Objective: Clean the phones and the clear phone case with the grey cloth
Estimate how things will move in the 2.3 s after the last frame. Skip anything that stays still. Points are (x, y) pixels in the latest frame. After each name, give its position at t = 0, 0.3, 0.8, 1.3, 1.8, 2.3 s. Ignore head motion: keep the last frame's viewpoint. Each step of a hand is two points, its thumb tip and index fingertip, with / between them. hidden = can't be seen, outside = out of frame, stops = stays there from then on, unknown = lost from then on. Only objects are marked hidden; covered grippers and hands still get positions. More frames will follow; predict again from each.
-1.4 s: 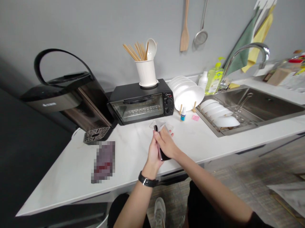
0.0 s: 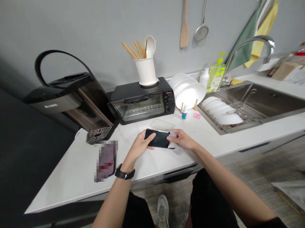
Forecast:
lilac smartphone with black screen: (159, 139) (158, 140) (158, 140) (164, 140) (159, 141) (157, 133)
grey cleaning cloth: (172, 140) (172, 145) (163, 146) (168, 135) (156, 132) (155, 137)
left hand: (157, 133)/(155, 135) (157, 131)/(155, 134) (160, 125)/(159, 123) (156, 130)/(166, 128) (151, 129)/(159, 123) (155, 133)/(161, 126)
right hand: (166, 137)/(167, 139) (168, 141)/(163, 141) (160, 143)/(156, 147) (163, 136)/(162, 137) (152, 140)/(149, 124) (147, 142)/(146, 124)

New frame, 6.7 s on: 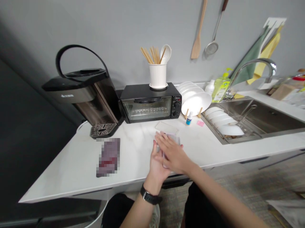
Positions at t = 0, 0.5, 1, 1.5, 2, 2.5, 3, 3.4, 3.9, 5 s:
lilac smartphone with black screen: (168, 147) (154, 138) (145, 156) (145, 142) (174, 143) (173, 143) (171, 142) (171, 144) (167, 144) (165, 146)
grey cleaning cloth: (171, 139) (159, 143) (138, 118) (140, 126) stops
clear phone case: (167, 129) (167, 129) (167, 129) (166, 136) (179, 144) (177, 144) (173, 146) (172, 147) (169, 149) (165, 149)
left hand: (158, 138)/(169, 133) (146, 140)/(154, 132) (140, 147)/(148, 142) (148, 147)/(150, 134) (174, 152)/(179, 145) (173, 151)/(180, 143) (173, 152)/(179, 143) (171, 153)/(178, 144) (162, 154)/(161, 135) (152, 145)/(156, 136)
right hand: (153, 157)/(153, 136) (141, 162)/(139, 140) (132, 119)/(131, 122) (171, 143)/(171, 125) (174, 154)/(172, 129) (174, 151)/(170, 133) (176, 151)/(167, 135) (175, 153)/(167, 137) (176, 151)/(172, 137) (168, 153)/(164, 136)

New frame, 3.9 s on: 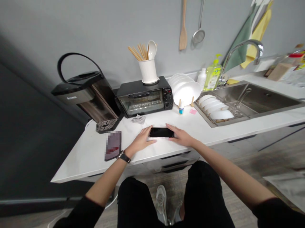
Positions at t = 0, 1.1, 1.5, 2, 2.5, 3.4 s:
grey cleaning cloth: (138, 119) (138, 119) (138, 119) (162, 120) (155, 132) (155, 132)
left hand: (158, 141)/(156, 125) (149, 135)/(153, 127) (157, 144)/(155, 131) (158, 144)/(154, 132) (157, 143)/(154, 132) (156, 141)/(154, 132)
right hand: (169, 137)/(166, 126) (163, 140)/(159, 126) (154, 131)/(151, 123) (159, 122)/(158, 122) (156, 144)/(155, 133) (152, 144)/(155, 131)

